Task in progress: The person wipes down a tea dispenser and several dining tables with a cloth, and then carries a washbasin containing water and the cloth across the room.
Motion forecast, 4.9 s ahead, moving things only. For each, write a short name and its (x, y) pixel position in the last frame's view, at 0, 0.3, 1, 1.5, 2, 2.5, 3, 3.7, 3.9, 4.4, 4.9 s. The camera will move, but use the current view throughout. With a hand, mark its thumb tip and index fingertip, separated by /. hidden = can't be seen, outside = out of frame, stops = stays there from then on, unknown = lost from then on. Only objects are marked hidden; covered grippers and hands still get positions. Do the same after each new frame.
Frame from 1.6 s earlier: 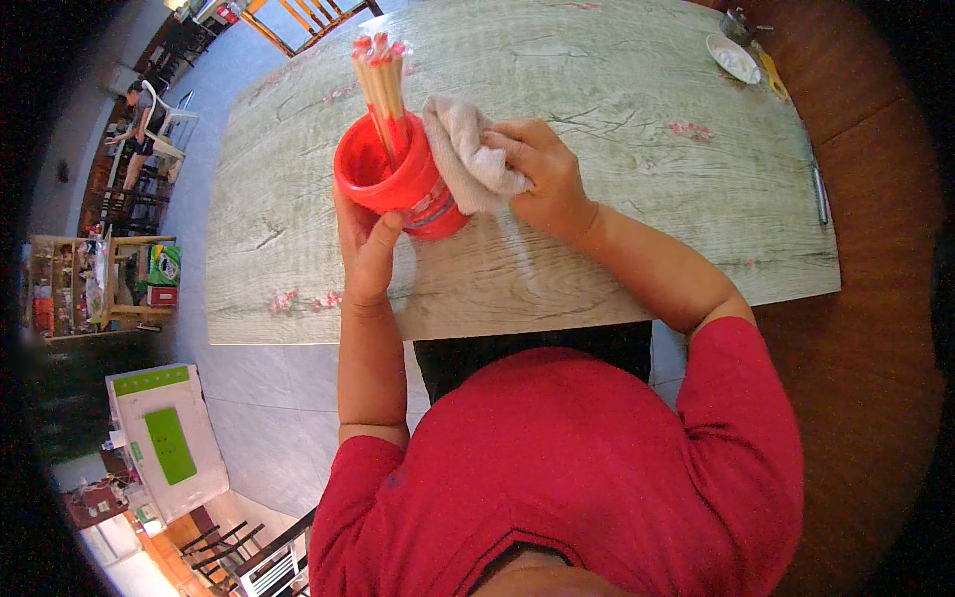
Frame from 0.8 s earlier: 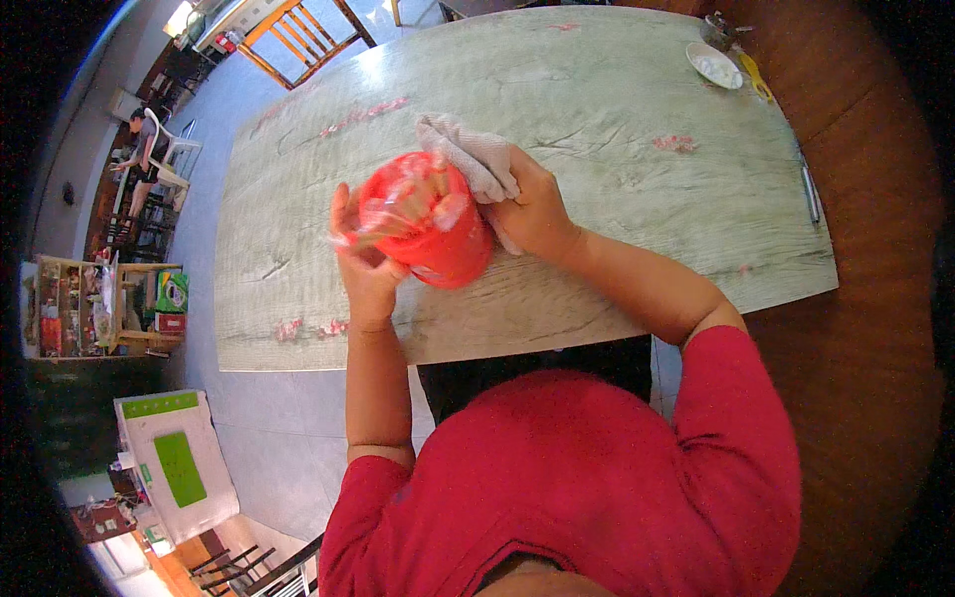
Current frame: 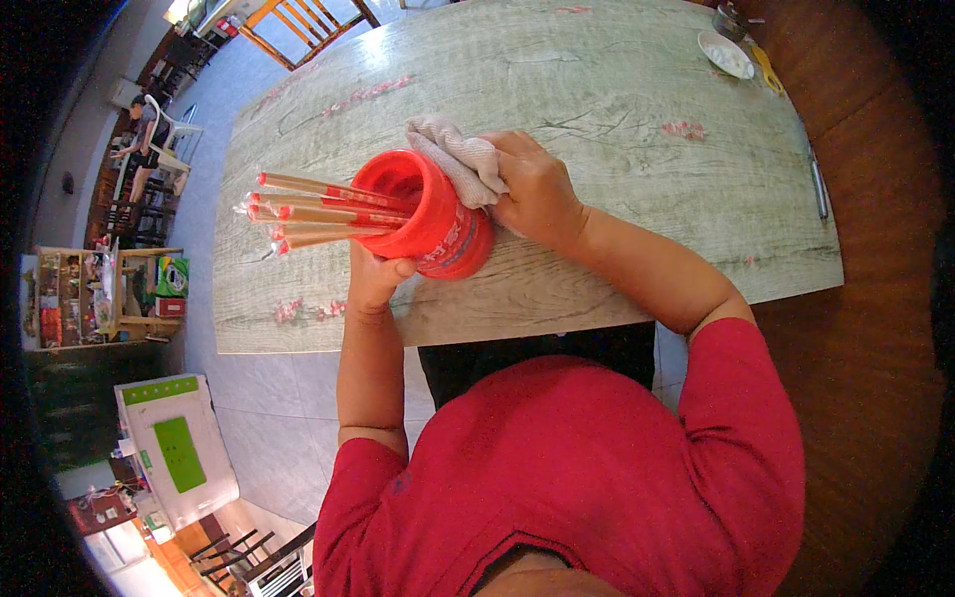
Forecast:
red plastic holder with chopsticks: (422, 215) (413, 202) (433, 214) (401, 198) (433, 231) (425, 195) (391, 207) (382, 200) (386, 203) (395, 197) (405, 185)
light gray cleaning cloth: (458, 160) (472, 154) (467, 153) (461, 163) (472, 152) (480, 148) (438, 171) (696, 142) (743, 163) (571, 207) (560, 84)
left hand: (416, 261)/(391, 176) (428, 249)/(392, 173) (420, 242)/(389, 161) (424, 243)/(369, 164) (435, 288)/(424, 171) (415, 212)/(371, 157) (389, 225)/(346, 177) (380, 214)/(328, 184) (396, 216)/(336, 184) (413, 216)/(342, 178) (445, 199)/(364, 150)
right hand: (488, 179)/(471, 147) (492, 171)/(488, 140) (476, 172)/(472, 145) (488, 182)/(476, 155) (481, 177)/(469, 141) (492, 172)/(488, 142) (463, 188)/(460, 175) (715, 167)/(701, 143) (764, 190)/(753, 165) (588, 223)/(574, 215) (569, 103)/(546, 86)

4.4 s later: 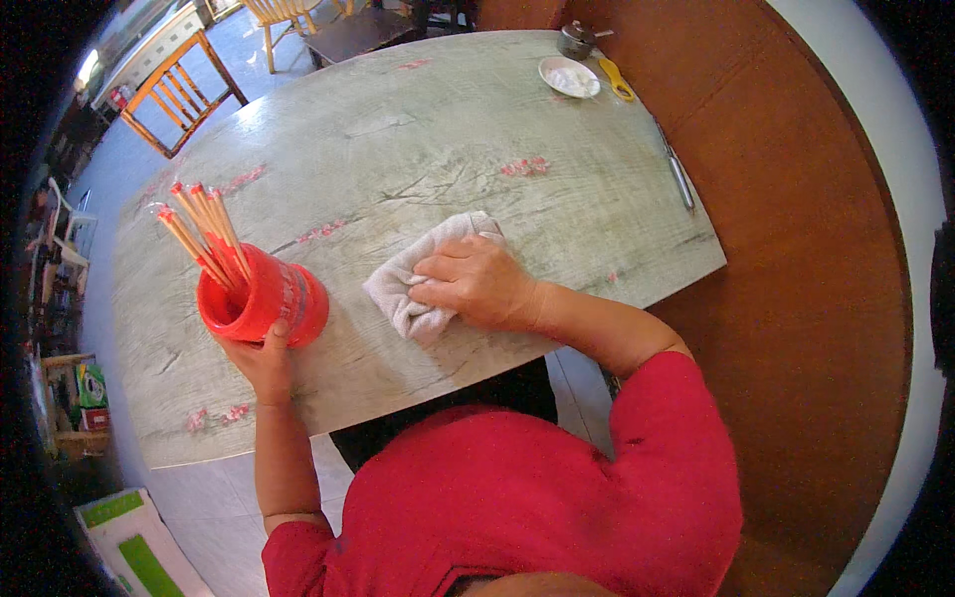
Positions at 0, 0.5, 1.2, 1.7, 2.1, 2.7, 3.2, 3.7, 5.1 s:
red plastic holder with chopsticks: (263, 298) (270, 285) (270, 262) (270, 261) (273, 265) (256, 292) (360, 187) (628, 153) (657, 162)
light gray cleaning cloth: (425, 273) (403, 148) (403, 229) (579, 244) (598, 272) (618, 213) (495, 310) (499, 310) (472, 234)
left hand: (280, 316)/(215, 285) (305, 295)/(227, 257) (330, 287)/(223, 269) (327, 287)/(223, 268) (316, 285)/(229, 262) (278, 298)/(205, 285) (366, 199)/(310, 152) (648, 151)/(619, 100) (317, 285)/(321, 273)
right hand: (445, 285)/(430, 281) (413, 166)/(389, 153) (428, 222)/(409, 215) (602, 254)/(587, 236) (610, 302)/(602, 278) (635, 238)/(625, 216) (489, 339)/(485, 321) (479, 348)/(482, 319) (503, 237)/(495, 217)

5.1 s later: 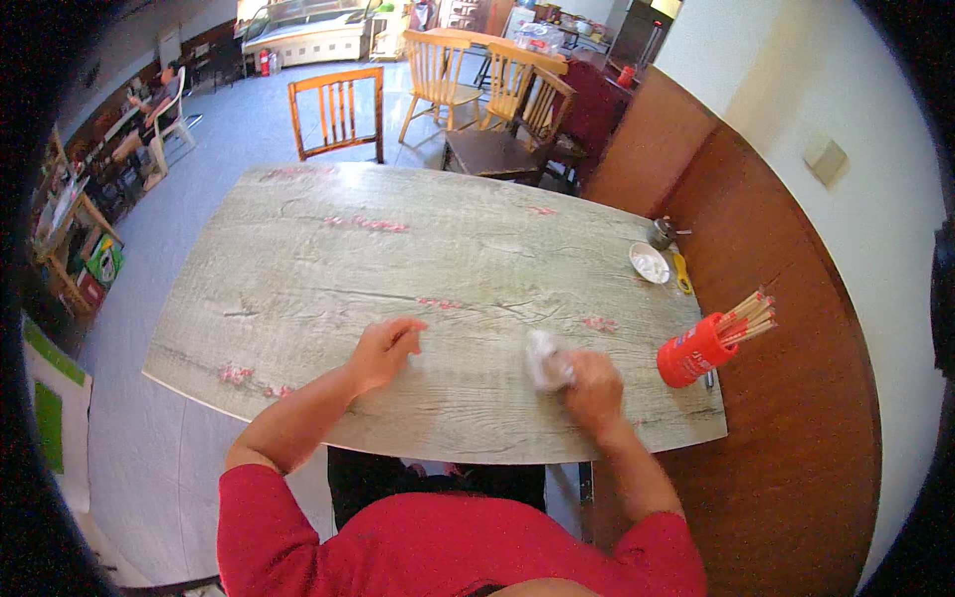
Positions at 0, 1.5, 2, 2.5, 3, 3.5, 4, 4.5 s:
light gray cleaning cloth: (546, 361) (467, 325) (418, 320) (255, 302) (372, 403) (196, 357) (224, 296) (274, 262)
left hand: (416, 339)/(422, 333) (383, 287)/(385, 276) (408, 329)/(405, 287) (244, 323)/(238, 295) (364, 428)/(379, 404) (185, 388)/(187, 360) (233, 306)/(237, 282) (264, 273)/(272, 254)
right hand: (568, 372)/(569, 356) (471, 329)/(475, 302) (439, 369)/(432, 325) (431, 358)/(431, 340) (453, 335)/(449, 328) (464, 342)/(459, 338) stops

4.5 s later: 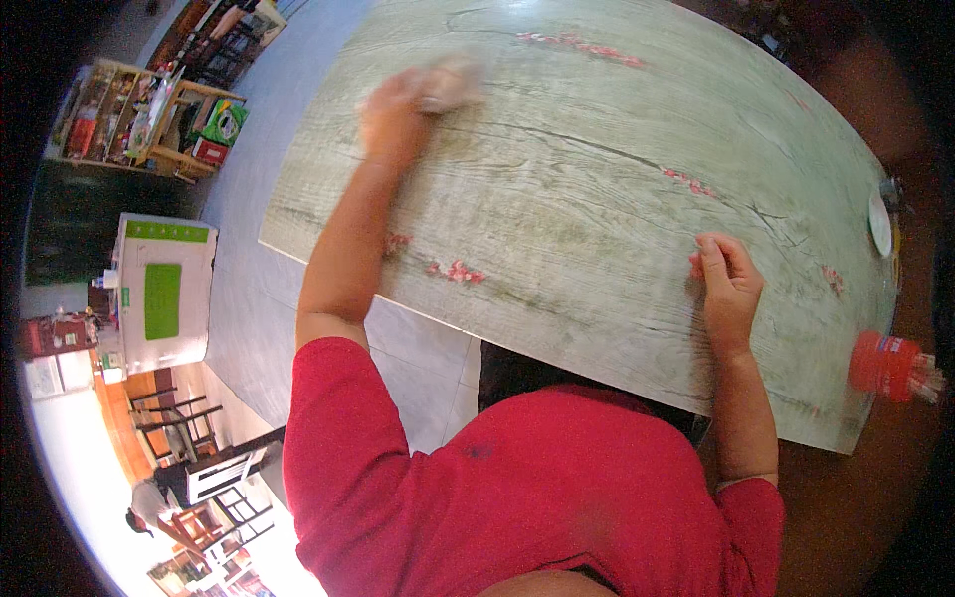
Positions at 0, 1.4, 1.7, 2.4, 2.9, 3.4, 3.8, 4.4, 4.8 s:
light gray cleaning cloth: (433, 90) (472, 78) (521, 180) (720, 261) (836, 332) (770, 269) (858, 117) (560, 21) (569, 80)
left hand: (418, 104)/(429, 81) (449, 115)/(461, 85) (472, 205)/(494, 166) (720, 273)/(712, 212) (700, 364)/(752, 332) (665, 293)/(685, 275) (677, 300)/(690, 283) (687, 305)/(694, 288) (685, 299)/(692, 285)
right hand: (703, 244)/(700, 240) (658, 282)/(664, 285) (648, 266)/(653, 266) (754, 273)/(763, 245) (812, 349)/(839, 326) (784, 300)/(805, 269) (853, 136)/(871, 131) (600, 41)/(595, 34) (617, 98)/(592, 77)

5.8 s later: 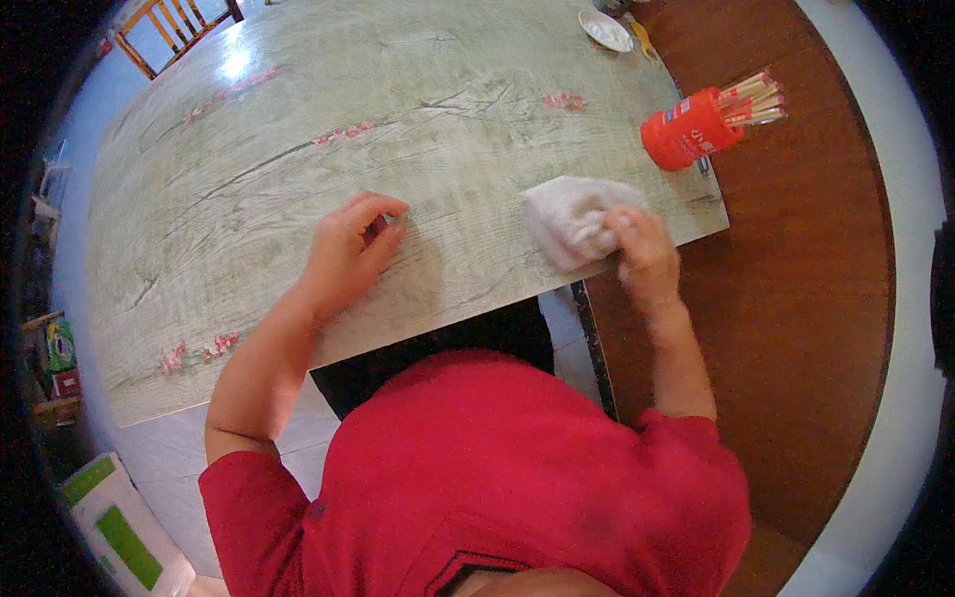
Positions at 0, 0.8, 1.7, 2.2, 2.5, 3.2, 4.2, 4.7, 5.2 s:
light gray cleaning cloth: (579, 219) (435, 262) (295, 157) (120, 349) (132, 364) (154, 390) (111, 330) (125, 378) (129, 363)
left hand: (395, 233)/(401, 212) (359, 187)/(364, 178) (209, 324)/(195, 320) (228, 328)/(213, 324) (245, 337)/(230, 327) (219, 493)/(215, 485) (165, 505)/(162, 497) (149, 491)/(149, 482) (124, 449)/(125, 438)
right hand: (630, 241)/(612, 217) (472, 286)/(451, 265) (296, 153)/(314, 128) (140, 343)/(129, 324) (151, 355)/(136, 340) (173, 385)/(151, 376) (125, 336)/(112, 322) (142, 402)/(128, 379) (144, 391)/(133, 373)

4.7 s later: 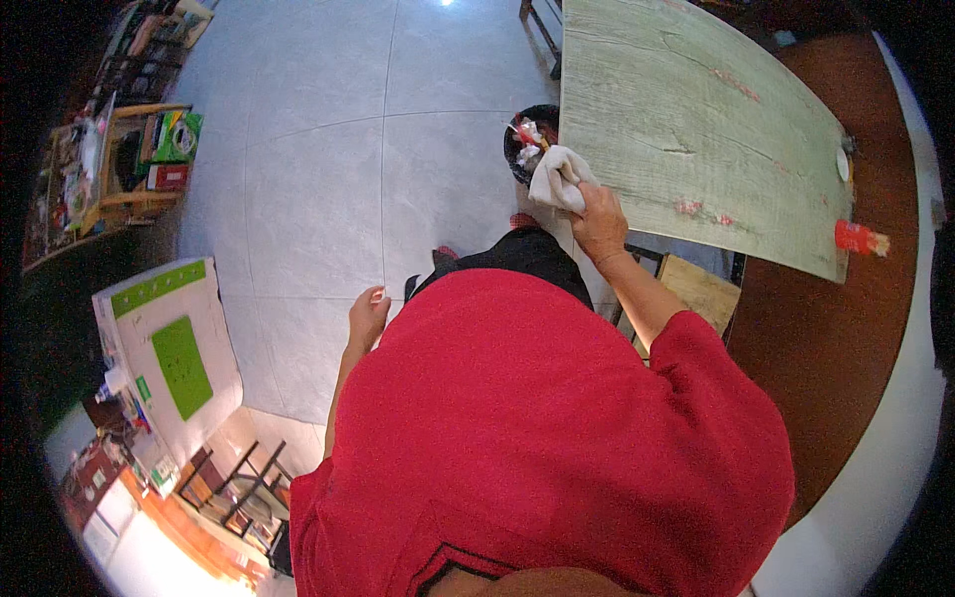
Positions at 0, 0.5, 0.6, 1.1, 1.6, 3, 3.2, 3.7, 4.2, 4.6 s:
light gray cleaning cloth: (560, 179) (562, 169) (563, 151) (597, 11) outside (665, 71) (604, 48) (634, 98) (689, 168) (604, 117)
left hand: (387, 299)/(381, 289) (371, 244)/(370, 233) (375, 216)/(375, 205) (395, 92)/(397, 85) (574, 24)/(618, 17) (657, 55)/(667, 68) (594, 39)/(604, 52) (632, 82)/(641, 96) (689, 150)/(699, 167) (601, 100)/(607, 121)
right hand: (574, 207)/(580, 183) (567, 199)/(579, 181) (569, 181)/(579, 164) (594, 32)/(607, 27) (594, 30)/(610, 27) (618, 100)/(631, 99) (617, 102)/(631, 100) (566, 79)/(578, 78) (453, 114)/(457, 117) (453, 139)/(461, 143)

